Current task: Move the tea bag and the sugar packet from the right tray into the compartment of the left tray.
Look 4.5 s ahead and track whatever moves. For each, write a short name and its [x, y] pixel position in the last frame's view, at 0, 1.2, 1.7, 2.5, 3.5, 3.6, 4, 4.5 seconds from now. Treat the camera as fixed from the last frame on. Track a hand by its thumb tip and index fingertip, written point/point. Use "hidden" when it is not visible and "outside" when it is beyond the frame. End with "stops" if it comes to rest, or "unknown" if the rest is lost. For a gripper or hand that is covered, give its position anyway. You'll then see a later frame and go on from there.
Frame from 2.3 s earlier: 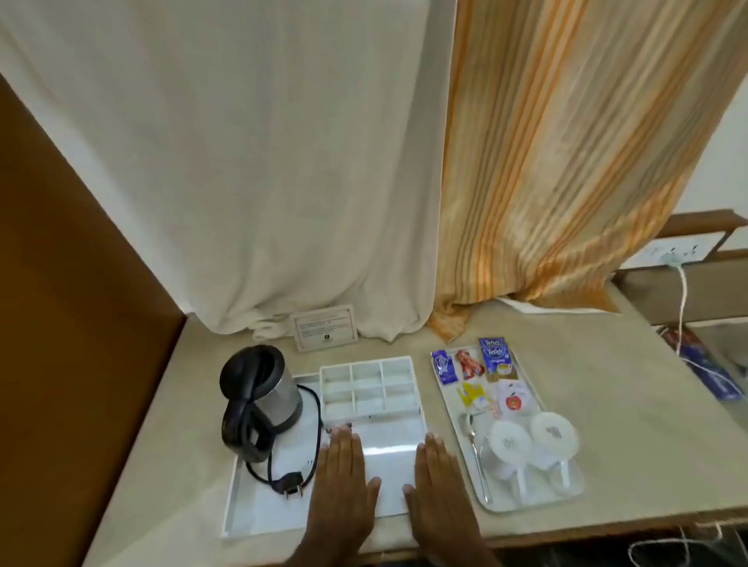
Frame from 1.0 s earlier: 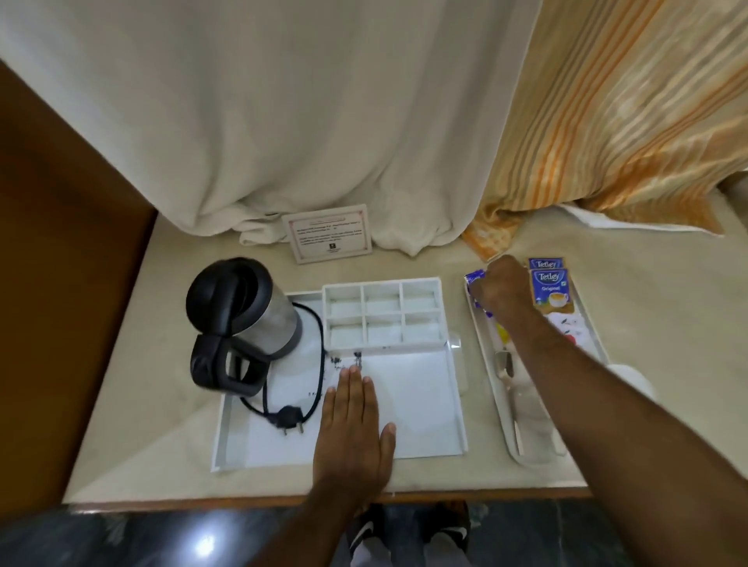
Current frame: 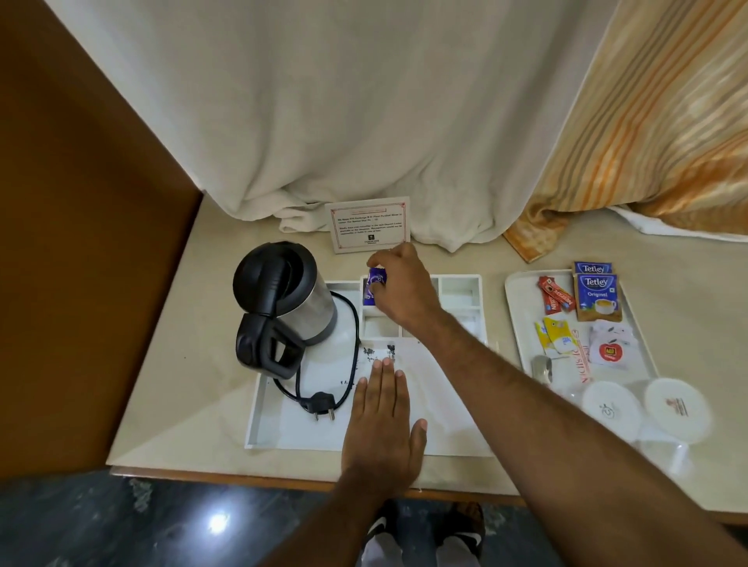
red coffee sachets: [555, 295] [535, 298] [517, 301] [443, 264] [429, 285] stops
blue Tetley tea bags: [597, 292] [597, 292] [597, 292] [597, 292] [598, 274] [593, 265] [459, 274] [462, 290]
right hand: [375, 289]/[372, 264] [526, 284]/[551, 276] [511, 281]/[532, 279] [440, 252]/[438, 245] [612, 289]/[597, 259] [594, 274]/[593, 270] [472, 273]/[469, 272] [472, 271]/[486, 245]

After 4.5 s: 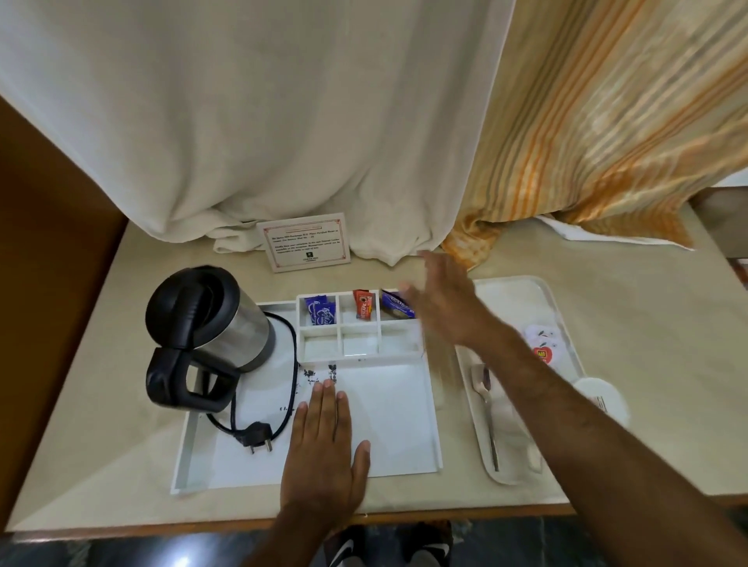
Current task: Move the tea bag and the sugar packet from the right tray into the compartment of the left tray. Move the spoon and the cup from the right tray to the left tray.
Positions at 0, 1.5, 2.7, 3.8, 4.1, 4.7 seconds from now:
white sugar packets with red logo: [543, 347] [543, 347] [368, 320] [360, 340] stops
metal spoon: [487, 415] hidden hidden [485, 408] [419, 407] [409, 408]
right hand: [405, 285]/[419, 258] [317, 330]/[317, 308] [370, 318]/[364, 308] [479, 364]/[474, 365] [416, 361]/[412, 361] [411, 362]/[420, 348]

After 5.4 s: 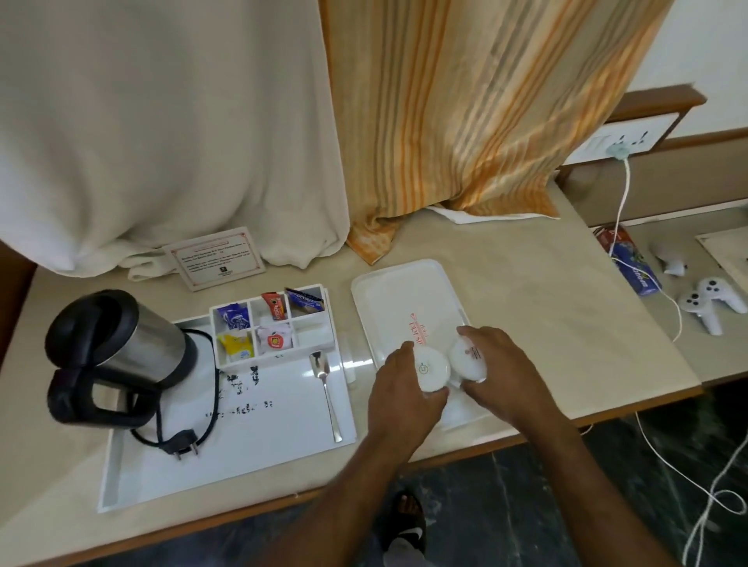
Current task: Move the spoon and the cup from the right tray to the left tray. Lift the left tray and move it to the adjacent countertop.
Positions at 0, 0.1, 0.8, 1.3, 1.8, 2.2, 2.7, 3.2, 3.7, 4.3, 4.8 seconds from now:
small blue sachets: [234, 316] [234, 316] [234, 316] [234, 316] [234, 316] [232, 316] [198, 373] outside outside outside outside
red coffee sachets: [275, 305] [275, 305] [275, 305] [275, 305] [275, 305] [274, 305] [253, 357] outside outside outside outside
blue Tetley tea bags: [304, 302] [304, 302] [304, 302] [304, 302] [304, 302] [302, 302] [292, 352] [133, 557] outside outside outside
yellow sachets: [236, 345] [236, 345] [236, 345] [236, 345] [236, 345] [234, 345] [200, 412] outside outside outside outside
white sugar packets with red logo: [275, 339] [275, 339] [275, 339] [275, 339] [275, 339] [273, 339] [253, 403] outside outside outside outside
metal spoon: [327, 395] [327, 395] [327, 395] [327, 395] [327, 395] [323, 398] [325, 489] outside outside outside outside
white cup with green mark: [429, 368] [411, 365] [228, 405] [231, 406] [231, 406] [232, 406] [202, 504] outside outside outside outside
white cup with red mark: [469, 358] [456, 355] [279, 393] [286, 391] [286, 391] [287, 392] [278, 482] outside outside outside outside
white compartment tray with kettle: [231, 395] [231, 395] [231, 395] [231, 395] [233, 393] [233, 392] [201, 474] outside outside outside outside
left hand: [454, 386]/[419, 344] [439, 383]/[409, 344] [251, 428]/[224, 388] [244, 435]/[194, 386] [107, 432]/[108, 435] [118, 425]/[110, 426] [34, 538]/[17, 561] outside outside unknown
right hand: [458, 383]/[461, 329] [447, 382]/[448, 324] [272, 421]/[274, 358] [256, 412]/[295, 344] [329, 356]/[344, 344] [332, 354]/[341, 362] [331, 419]/[345, 409] outside outside outside outside

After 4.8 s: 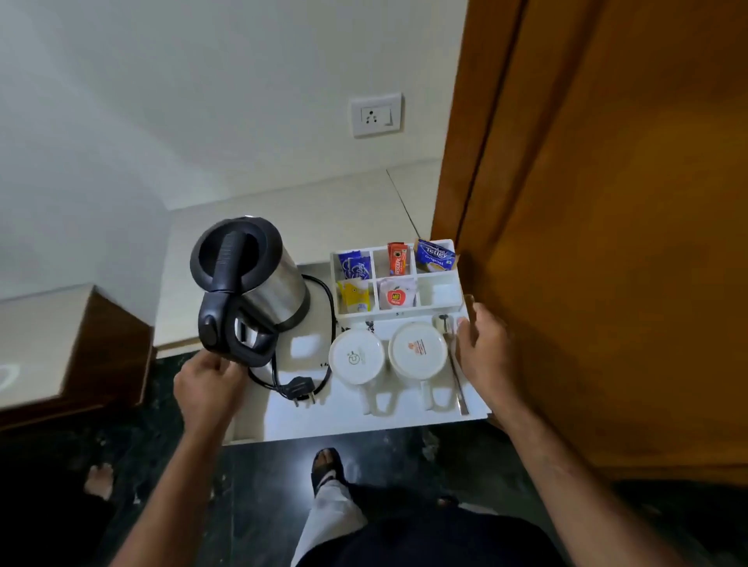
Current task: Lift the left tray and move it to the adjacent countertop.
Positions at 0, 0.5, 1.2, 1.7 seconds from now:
small blue sachets: [355, 265] [308, 211] [312, 206] [311, 204]
red coffee sachets: [399, 258] [339, 208] [338, 199] [337, 197]
blue Tetley tea bags: [435, 256] [366, 207] [361, 197] [359, 194]
yellow sachets: [355, 295] [306, 234] [312, 225] [312, 223]
white sugar packets with red logo: [397, 293] [337, 235] [340, 223] [339, 220]
metal spoon: [453, 365] [361, 280] [371, 258] [376, 257]
white cup with green mark: [358, 358] [306, 278] [318, 260] [319, 257]
white cup with red mark: [418, 352] [349, 277] [355, 254] [356, 249]
white compartment tray with kettle: [349, 345] [295, 267] [309, 251] [309, 248]
left hand: [235, 355]/[225, 381] [213, 267]/[207, 279] [234, 263]/[229, 270] [237, 259]/[231, 271]
right hand: [463, 316]/[473, 302] [383, 256]/[391, 256] [380, 236]/[386, 231] [382, 233]/[387, 232]

